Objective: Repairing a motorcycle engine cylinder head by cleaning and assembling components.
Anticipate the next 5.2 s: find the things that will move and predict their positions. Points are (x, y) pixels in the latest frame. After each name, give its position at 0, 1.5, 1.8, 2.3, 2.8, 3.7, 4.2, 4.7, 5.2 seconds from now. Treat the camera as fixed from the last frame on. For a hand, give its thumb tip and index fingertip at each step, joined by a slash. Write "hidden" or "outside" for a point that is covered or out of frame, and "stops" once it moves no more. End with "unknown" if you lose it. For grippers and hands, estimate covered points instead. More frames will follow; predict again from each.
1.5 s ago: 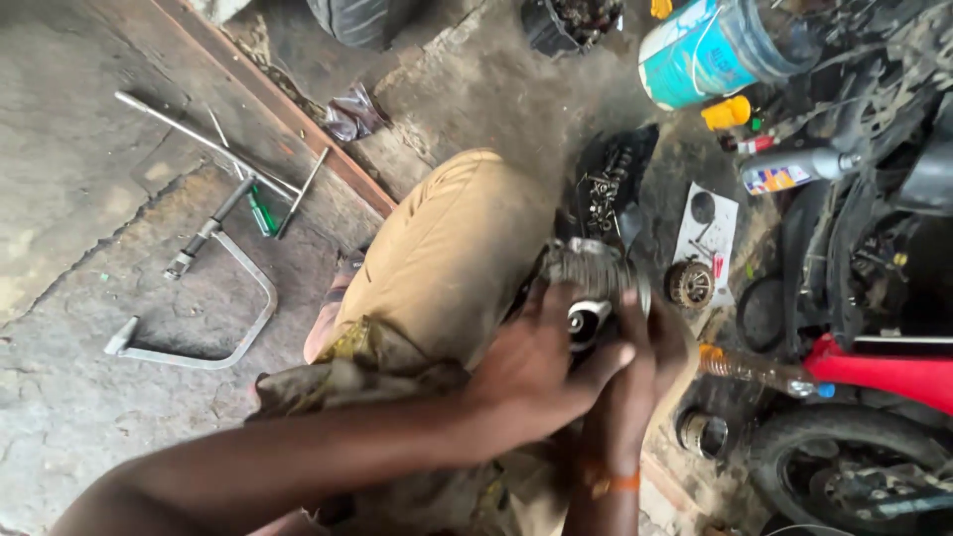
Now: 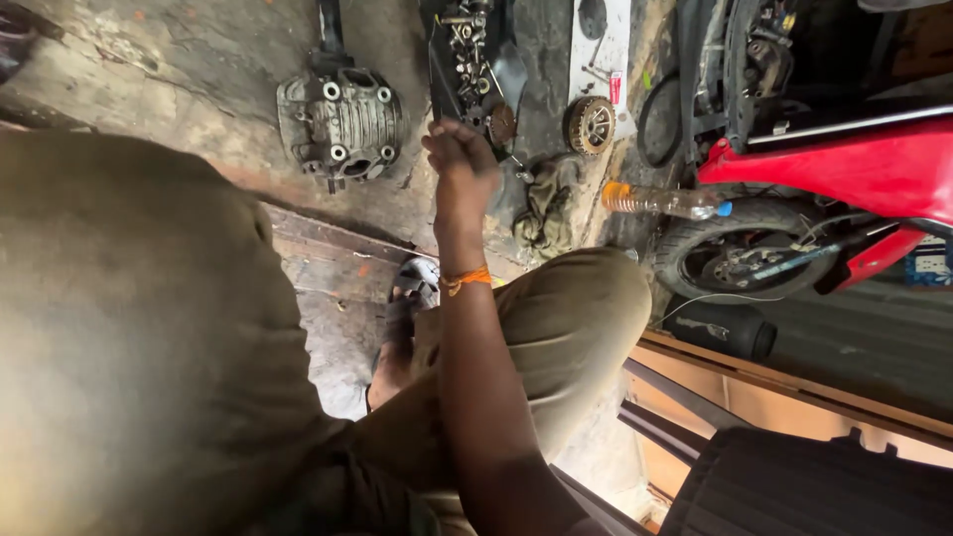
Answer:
finned cylinder head with black intake pipe: (340, 127) (340, 127) (340, 127) (340, 127) (340, 127) (360, 156) stops
long T-handle socket wrench: outside outside outside (155, 189) (464, 271) (434, 277) (421, 268) (409, 270) (404, 261)
left hand: (159, 138)/(198, 143) outside (43, 165)/(27, 178) (98, 262)/(94, 271) (377, 169)/(344, 145) (360, 219)/(342, 108) (360, 217)/(343, 111) stops
right hand: (443, 136)/(442, 129) (384, 276)/(394, 269) (337, 296)/(358, 293) (341, 254)/(345, 225) (479, 277)/(444, 282) (438, 322)/(440, 315) (425, 308)/(430, 303) (412, 321)/(413, 309) (420, 316)/(417, 308)

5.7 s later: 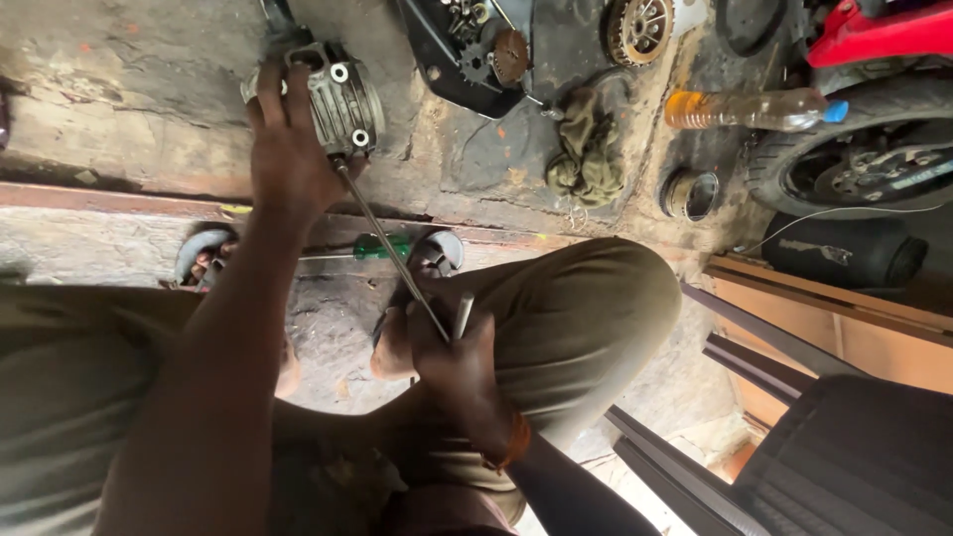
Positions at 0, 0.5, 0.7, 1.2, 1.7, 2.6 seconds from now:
finned cylinder head with black intake pipe: (320, 107) (310, 113) (323, 135) (330, 117) (344, 115) (439, 413)
long T-handle socket wrench: (399, 261) (417, 305) (337, 313) (761, 418) (564, 374) (600, 528)
left hand: (362, 161)/(290, 63) (357, 161)/(293, 70) (343, 172)/(312, 103) (354, 172)/(306, 69) (352, 96)/(209, 50) (387, 453)/(421, 240)
right hand: (414, 307)/(411, 293) (421, 350)/(415, 337) (296, 432)/(292, 399) (795, 425)/(763, 386) (542, 357)/(532, 346) (699, 415)/(711, 364)

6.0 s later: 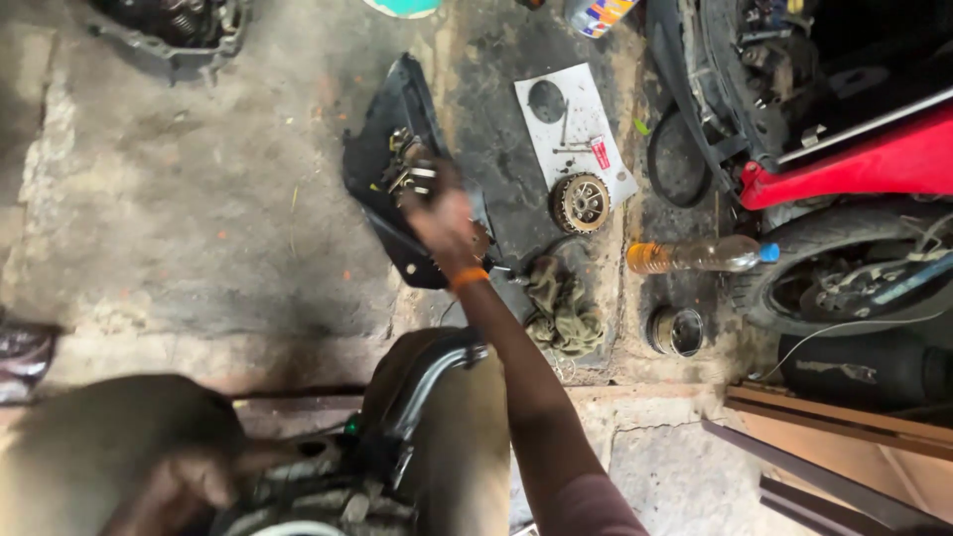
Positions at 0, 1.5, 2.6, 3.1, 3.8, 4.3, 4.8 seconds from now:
finned cylinder head with black intake pipe: (320, 491) outside outside outside outside outside outside
short steel camshaft: (418, 176) outside outside outside outside outside outside
left hand: outside/(158, 524) outside outside outside outside/(225, 521) outside/(328, 488) outside
right hand: (406, 192)/(423, 162) outside outside outside outside outside outside

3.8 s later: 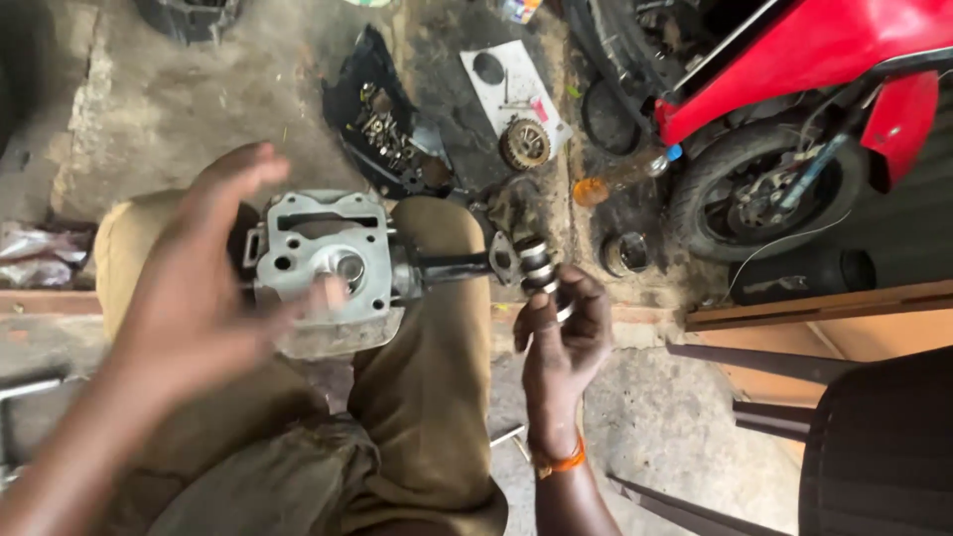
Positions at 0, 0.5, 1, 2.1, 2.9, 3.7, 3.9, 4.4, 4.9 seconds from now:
finned cylinder head with black intake pipe: (325, 271) (341, 275) (340, 294) (321, 316) (302, 321) (290, 325) (293, 327) stops
short steel camshaft: (542, 278) (517, 299) (513, 304) (348, 312) (326, 317) (320, 312) (323, 317) (316, 318) (333, 317)
left hand: (341, 290)/(270, 160) (354, 260)/(330, 239) (349, 371)/(356, 332) (295, 345)/(258, 284) (293, 344)/(259, 282) (293, 342)/(248, 280) (294, 349)/(251, 285) (297, 349)/(251, 284) (296, 358)/(253, 289)
right hand: (541, 295)/(561, 272) (505, 333)/(534, 295) (499, 335)/(538, 300) (411, 333)/(427, 314) (349, 342)/(328, 292) (355, 344)/(321, 295) (350, 335)/(333, 288) (333, 346)/(326, 304) (332, 329)/(381, 332)

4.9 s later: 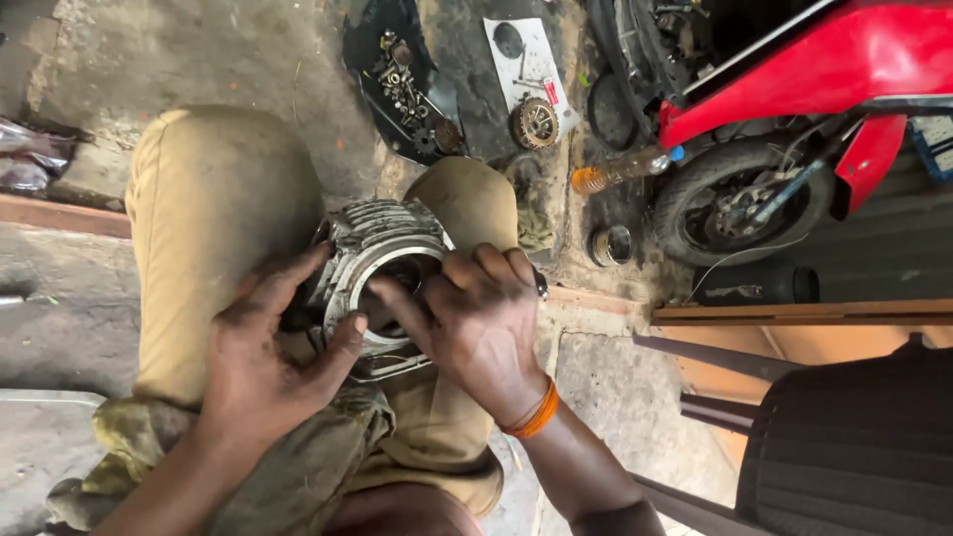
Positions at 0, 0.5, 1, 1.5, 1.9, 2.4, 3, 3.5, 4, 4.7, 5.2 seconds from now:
finned cylinder head with black intake pipe: (381, 286) (388, 295) (388, 293) (391, 285) (389, 294) (333, 351) (321, 363) (345, 291) (390, 252) (387, 243) (386, 241)
short steel camshaft: (390, 283) (394, 293) (392, 287) (392, 278) (388, 286) hidden hidden hidden (390, 243) (400, 242) (406, 237)
left hand: (353, 317)/(323, 245) (349, 327)/(319, 256) (374, 300)/(313, 243) (376, 284)/(320, 229) (365, 277)/(314, 219) (245, 365)/(201, 316) (189, 344)/(226, 292) (278, 307)/(292, 252) (377, 220)/(369, 159) (396, 278)/(385, 246) (396, 268)/(397, 226)
right hand: (387, 294)/(435, 302) (486, 275)/(507, 321) (479, 300)/(486, 314) (475, 301)/(488, 319) (532, 294)/(553, 285) (520, 381)/(570, 344) (561, 454)/(581, 399) (485, 342)/(515, 313) (476, 311)/(484, 270) stops

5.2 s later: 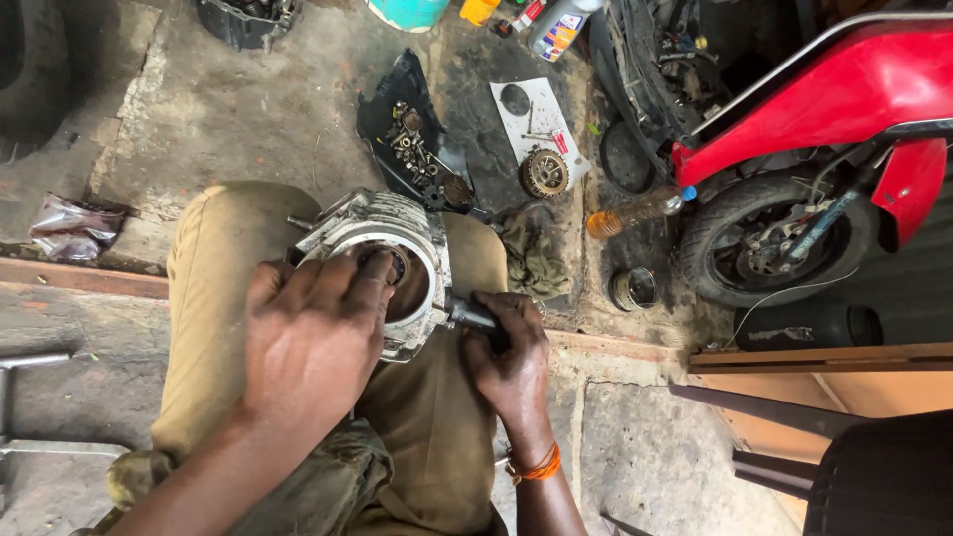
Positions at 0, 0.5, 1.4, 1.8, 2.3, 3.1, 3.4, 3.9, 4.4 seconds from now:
finned cylinder head with black intake pipe: (378, 274) (383, 276) (346, 299) (376, 307) (388, 312) (382, 296) (387, 316) (381, 289) (377, 318)
left hand: (382, 297)/(382, 258) (354, 285)/(307, 227) (365, 353)/(275, 276) (386, 364)/(307, 265) (350, 386)/(306, 267) (333, 373)/(304, 270) (342, 382)/(319, 272) (348, 366)/(302, 259) (314, 380)/(311, 295)
right hand: (478, 335)/(480, 296) (467, 331)/(488, 299) (467, 142)/(438, 113) (496, 233)/(490, 201) (549, 286)/(549, 253) (489, 247)/(477, 200) (451, 275)/(453, 224) (444, 233)/(440, 195) (481, 399)/(488, 349)

